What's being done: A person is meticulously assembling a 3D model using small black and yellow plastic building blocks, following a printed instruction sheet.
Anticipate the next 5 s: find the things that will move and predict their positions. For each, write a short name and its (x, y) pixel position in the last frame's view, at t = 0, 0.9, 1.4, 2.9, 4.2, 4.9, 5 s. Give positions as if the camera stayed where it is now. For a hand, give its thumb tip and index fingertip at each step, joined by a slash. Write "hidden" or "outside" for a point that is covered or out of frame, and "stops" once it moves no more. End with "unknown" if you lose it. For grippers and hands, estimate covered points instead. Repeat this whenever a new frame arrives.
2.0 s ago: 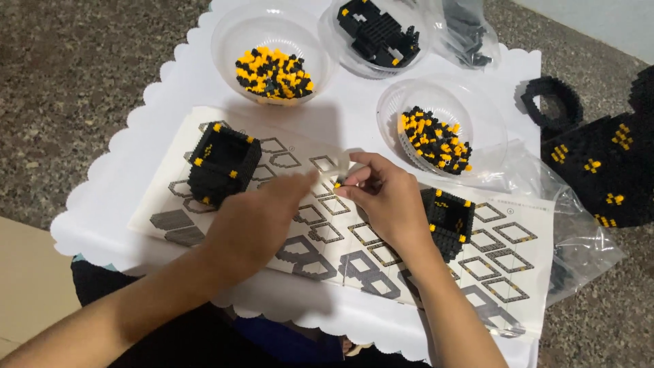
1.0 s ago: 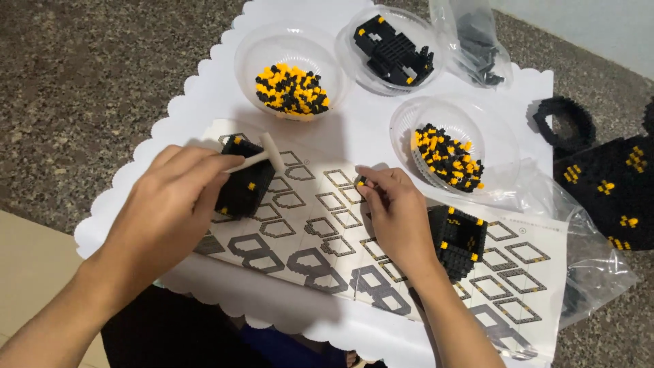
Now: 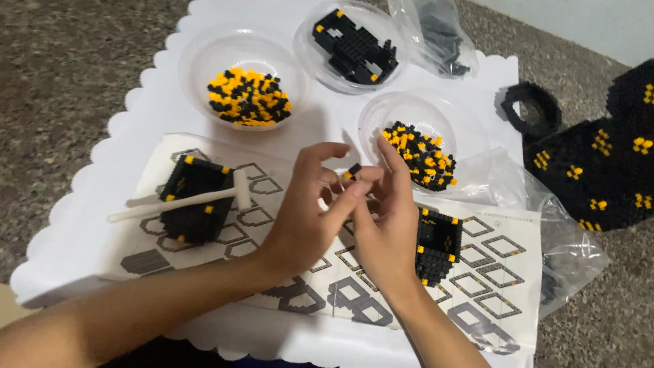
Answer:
thin black and yellow block strip: (352, 172) (299, 115) (308, 122) (348, 167) (352, 172) (340, 176) (316, 193)
tiny black brick: hidden hidden (417, 125) (364, 165) (363, 172) hidden hidden
left hand: (362, 190)/(351, 155) (306, 124)/(315, 110) (317, 138)/(327, 120) (339, 176)/(344, 159) (341, 179)/(344, 159) (324, 180)/(328, 167) (290, 184)/(290, 164)
right hand: (356, 191)/(384, 142) (418, 151)/(409, 136) (418, 137)/(414, 127) (367, 175)/(373, 153) (369, 178)/(373, 158) (350, 176)/(349, 162) (334, 186)/(332, 176)

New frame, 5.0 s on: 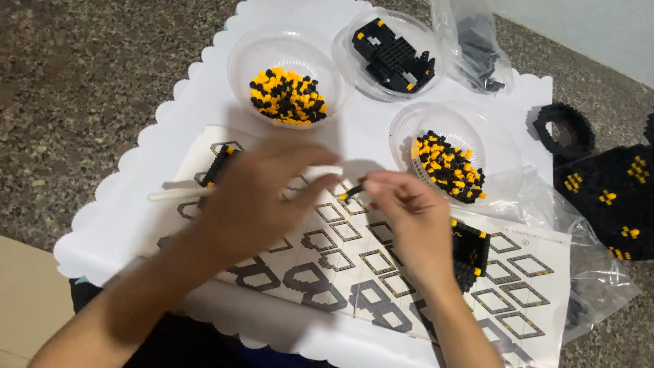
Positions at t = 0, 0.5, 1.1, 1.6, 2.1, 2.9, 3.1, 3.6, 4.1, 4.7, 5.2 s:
small white plastic mallet: (190, 192) (260, 171) (347, 195) (343, 195) (338, 185) (340, 192) (347, 196) (344, 191) hidden hidden hidden
thin black and yellow block strip: (352, 192) (339, 199) (345, 202) (347, 201) (339, 202) (342, 203) (353, 202) (342, 202) (358, 187) (384, 171) (364, 123)
left hand: (335, 179)/(336, 160) (247, 183)/(250, 167) (331, 202)/(332, 199) (320, 202)/(331, 199) (313, 202)/(320, 190) (316, 209)/(328, 196) (320, 210)/(335, 198) (318, 203)/(338, 183) (318, 189)/(322, 169) (385, 173)/(388, 168) (365, 127)/(367, 119)
right hand: (370, 187)/(368, 177) (350, 208)/(350, 198) (357, 212)/(352, 191) (359, 215)/(352, 190) (357, 211)/(352, 188) (363, 212)/(353, 187) (363, 212)/(356, 188) (363, 212)/(356, 189) (379, 192)/(381, 164) (483, 149)/(498, 140) (459, 155)/(451, 138)

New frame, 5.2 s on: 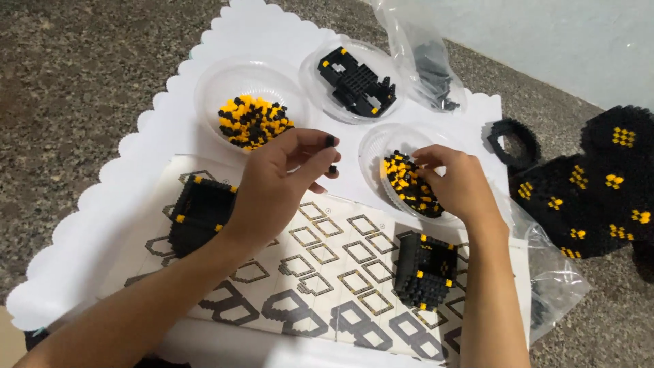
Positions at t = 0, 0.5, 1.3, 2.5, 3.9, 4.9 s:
thin black and yellow block strip: (331, 153) (333, 156) (355, 183) (348, 185) (347, 196) (340, 200)
left hand: (333, 158)/(334, 148) (335, 158)/(337, 150) (353, 190)/(356, 172) (350, 183)/(363, 175) (346, 177)/(348, 168) (342, 188)/(339, 182)
right hand: (423, 173)/(415, 157) (421, 165)/(419, 154) (372, 184)/(376, 170) (347, 193)/(347, 178) (349, 204)/(338, 194) (342, 207)/(336, 196)

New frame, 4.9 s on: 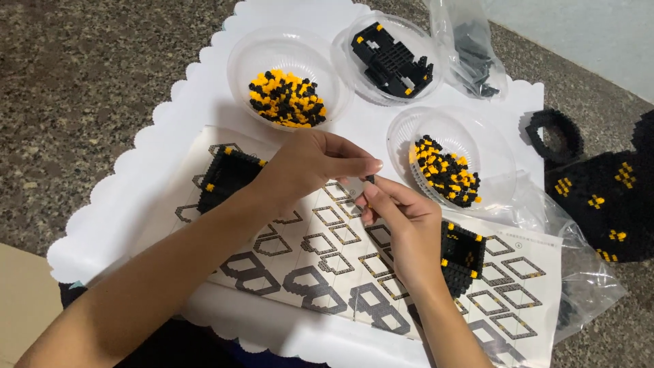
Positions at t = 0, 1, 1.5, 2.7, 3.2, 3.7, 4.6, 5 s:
left hand: (374, 167)/(370, 162) (376, 176)/(371, 168) (377, 172)/(376, 165) (375, 168)/(378, 156) (375, 170)/(378, 158) (376, 171)/(382, 164) (371, 181)/(377, 168) (376, 181)/(380, 171)

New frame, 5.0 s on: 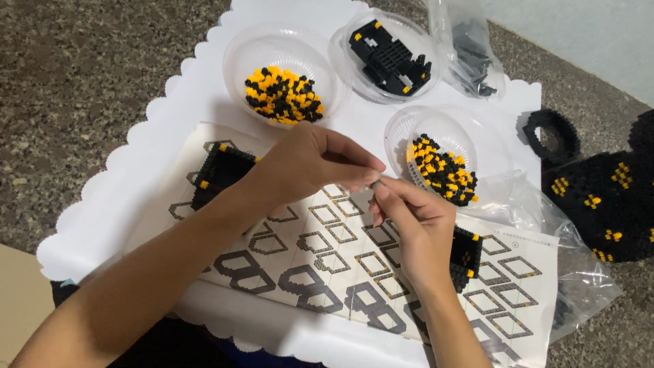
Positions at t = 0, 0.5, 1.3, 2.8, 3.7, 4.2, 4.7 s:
small white plastic mallet: hidden hidden hidden (254, 227) (254, 227) (254, 227) (316, 187)
thin black and yellow block strip: (375, 184) (374, 184) (374, 185) (375, 181) (373, 182) (358, 190) (349, 202)
left hand: (373, 180)/(377, 169) (369, 180)/(377, 170) (370, 181)/(375, 175) (369, 178)/(376, 163) (370, 177)/(376, 167) (356, 167)/(360, 159) (293, 207)/(301, 183)
right hand: (380, 190)/(371, 179) (378, 190)/(370, 178) (376, 191)/(370, 181) (380, 191)/(368, 180) (379, 191)/(368, 180) (364, 194)/(356, 181) (348, 205)/(358, 189)

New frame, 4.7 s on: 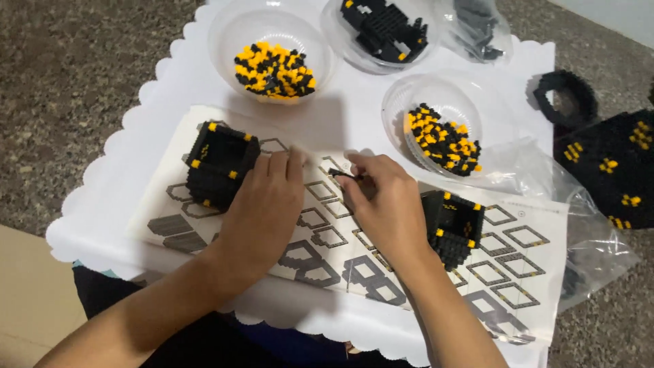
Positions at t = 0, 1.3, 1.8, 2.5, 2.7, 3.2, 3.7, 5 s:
small white plastic mallet: (306, 159) (342, 164) (349, 154) (355, 164) (345, 184) (344, 178) (345, 167) (293, 142)
thin black and yellow block strip: (342, 175) (340, 180) (341, 181) (342, 183) (342, 185) (340, 191) (338, 186) hidden
left hand: (288, 184)/(294, 159) (317, 174)/(328, 177) (324, 170)/(339, 161) (322, 178)/(337, 171) (318, 188)/(335, 181) (322, 192)/(332, 182) (318, 176)/(335, 165) (351, 168)/(360, 146)
right hand: (341, 178)/(351, 161) (336, 202)/(359, 155) (333, 200)/(364, 152) (333, 201)/(365, 150) (332, 202)/(366, 149) (349, 207)/(362, 150) (345, 206)/(358, 152) (363, 181)/(379, 134)

